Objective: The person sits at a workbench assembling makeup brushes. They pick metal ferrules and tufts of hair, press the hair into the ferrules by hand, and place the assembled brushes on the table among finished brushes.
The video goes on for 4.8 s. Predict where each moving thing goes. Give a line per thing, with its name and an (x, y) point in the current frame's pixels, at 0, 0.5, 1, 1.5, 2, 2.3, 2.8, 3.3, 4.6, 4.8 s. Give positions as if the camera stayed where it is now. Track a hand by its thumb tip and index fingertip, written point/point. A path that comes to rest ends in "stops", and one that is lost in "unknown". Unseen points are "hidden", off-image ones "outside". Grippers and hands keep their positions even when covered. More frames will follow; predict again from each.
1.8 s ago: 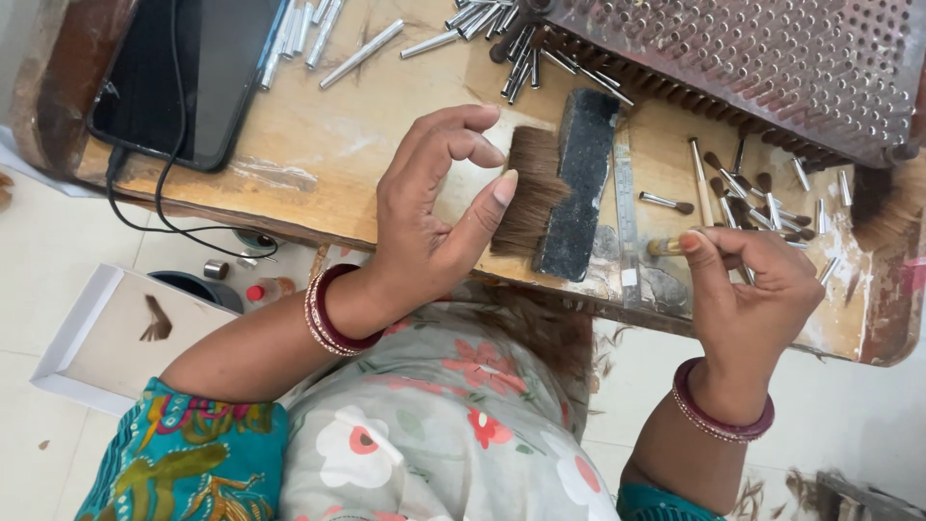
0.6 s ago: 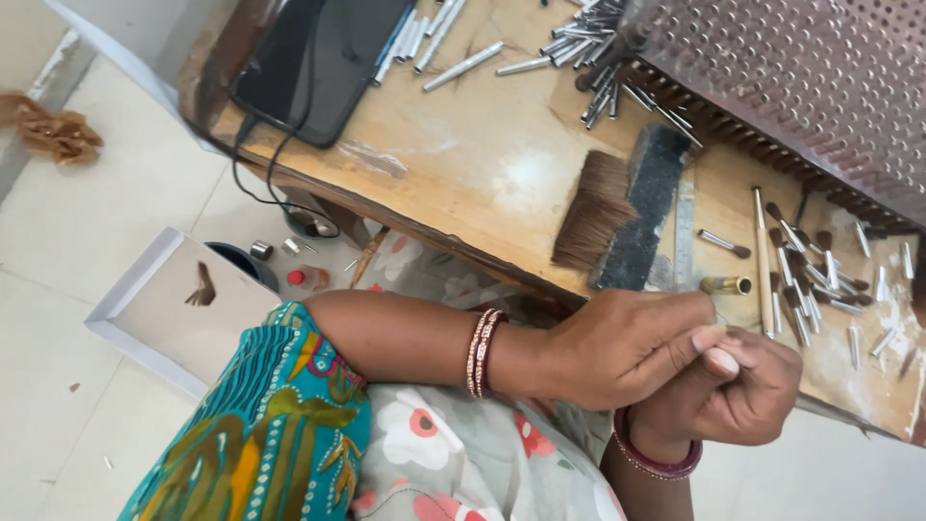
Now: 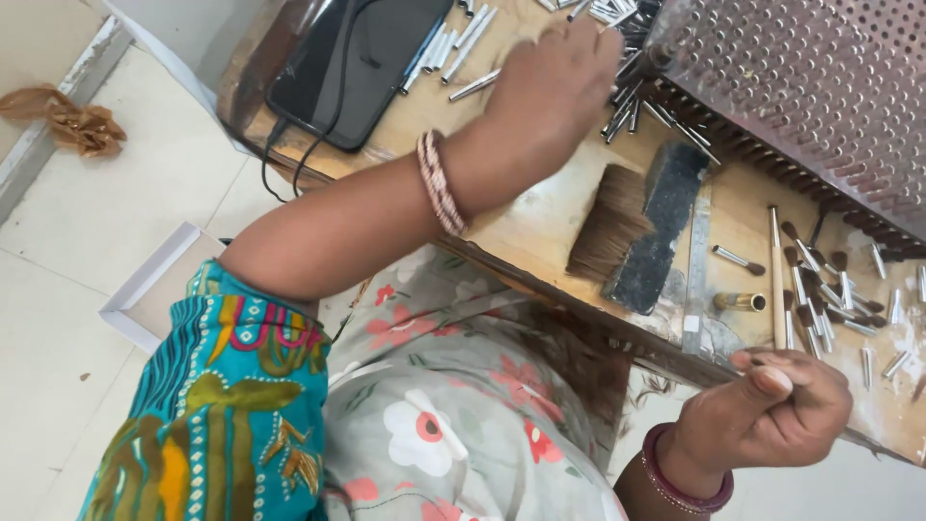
silver metal ferrule: (610, 188) (701, 340) (694, 346) (682, 352) (680, 338) (613, 195) (560, 153) (504, 108) stops
small tuft of brown hair: hidden (687, 359) (674, 363) (660, 368) (664, 375) (728, 346) (674, 342) (632, 318) (613, 304) hidden
left hand: (588, 100)/(598, 73) (662, 340)/(688, 323) (667, 352)/(689, 331) (652, 350)/(679, 334) (652, 339)/(672, 324) (594, 206)/(597, 191) (579, 188)/(582, 156) (616, 268)/(640, 180) (603, 263)/(619, 193) (586, 232)/(572, 158)
right hand: (771, 376)/(775, 366) (749, 377)/(728, 359) (725, 371)/(733, 362) (685, 358)/(709, 355) (702, 353)/(713, 355) (772, 340)/(772, 335) (707, 313)/(717, 317) (649, 291)/(670, 292) (626, 283)/(646, 290) (622, 287)/(626, 285)

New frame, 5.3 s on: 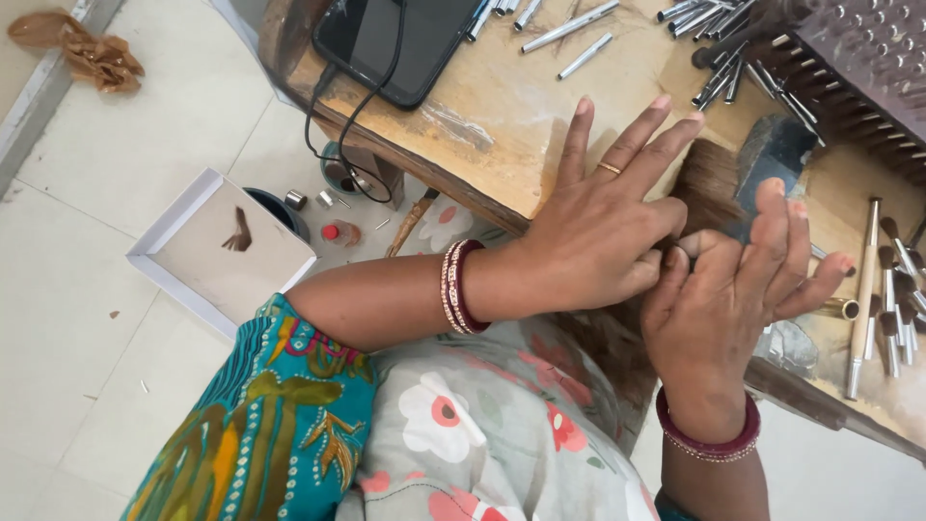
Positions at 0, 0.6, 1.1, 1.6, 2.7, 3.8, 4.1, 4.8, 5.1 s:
small tuft of brown hair: hidden hidden (756, 327) hidden hidden (820, 330) (868, 323) (850, 357) (833, 351)
left hand: (656, 253)/(652, 239) (738, 309)/(704, 292) (743, 307)/(724, 304) (774, 351)/(752, 343) (825, 299)/outside (694, 194)/(681, 175) (694, 193)/(681, 176) (830, 352)/(805, 330) (812, 334)/(782, 327)
right hand: (677, 253)/(693, 266) (737, 307)/(770, 316) (781, 357)/(787, 339) (776, 363)/(777, 347) (758, 342)/(876, 302) (777, 286)/(808, 308) (816, 293)/(843, 295) (885, 386)/(842, 373) (865, 395)/(841, 351)

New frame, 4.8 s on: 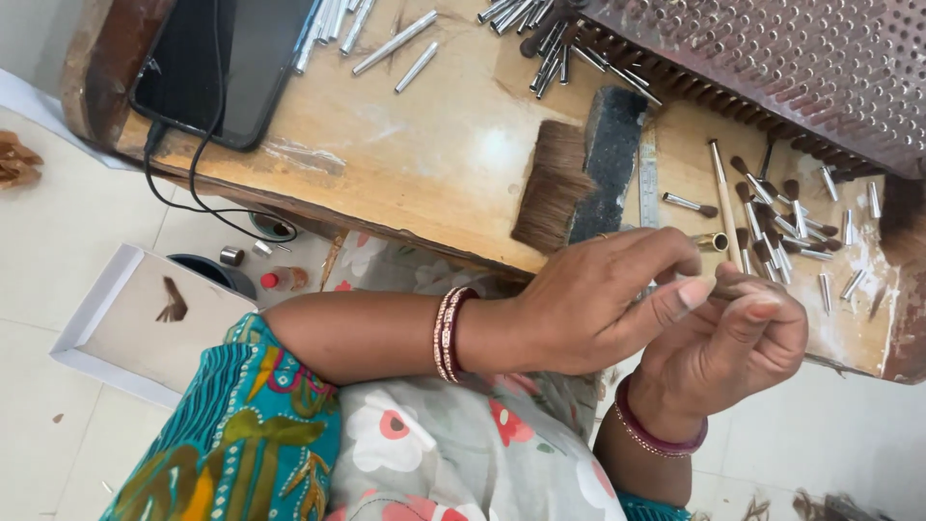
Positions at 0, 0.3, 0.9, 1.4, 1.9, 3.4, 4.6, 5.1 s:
small tuft of brown hair: (728, 291) (706, 289) (557, 185) (571, 221) (579, 234) hidden hidden hidden
left hand: (697, 290)/(681, 275) (681, 278)/(661, 277) (529, 171)/(518, 181) (558, 203)/(539, 207) (563, 240)/(560, 223) (647, 291)/(633, 289) (701, 253)/(763, 160) (614, 152)/(613, 138)
right hand: (765, 310)/(735, 306) (736, 323)/(720, 287) (558, 239)/(573, 242) (574, 238)/(595, 254) (593, 235)/(613, 232) (645, 313)/(660, 284) (669, 293)/(754, 245) unknown

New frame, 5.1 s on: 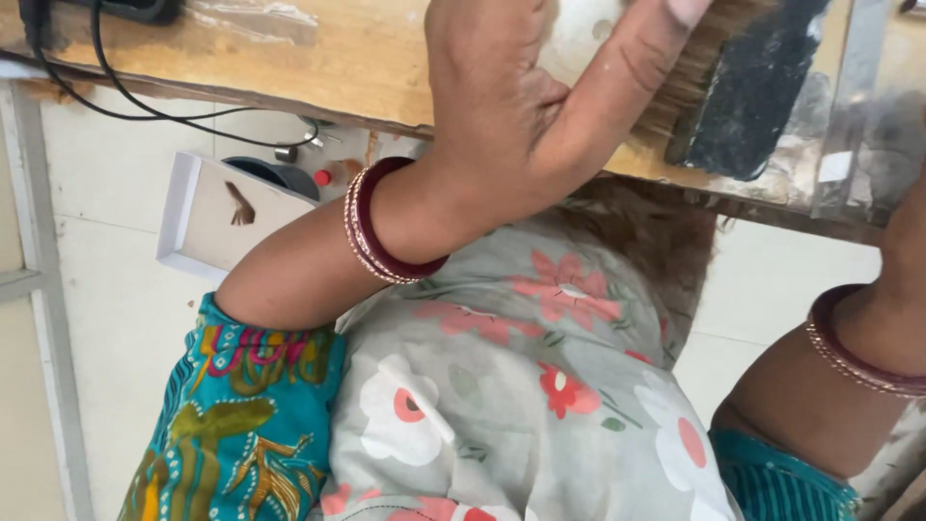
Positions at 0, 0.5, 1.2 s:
left hand: outside outside (638, 16)/outside

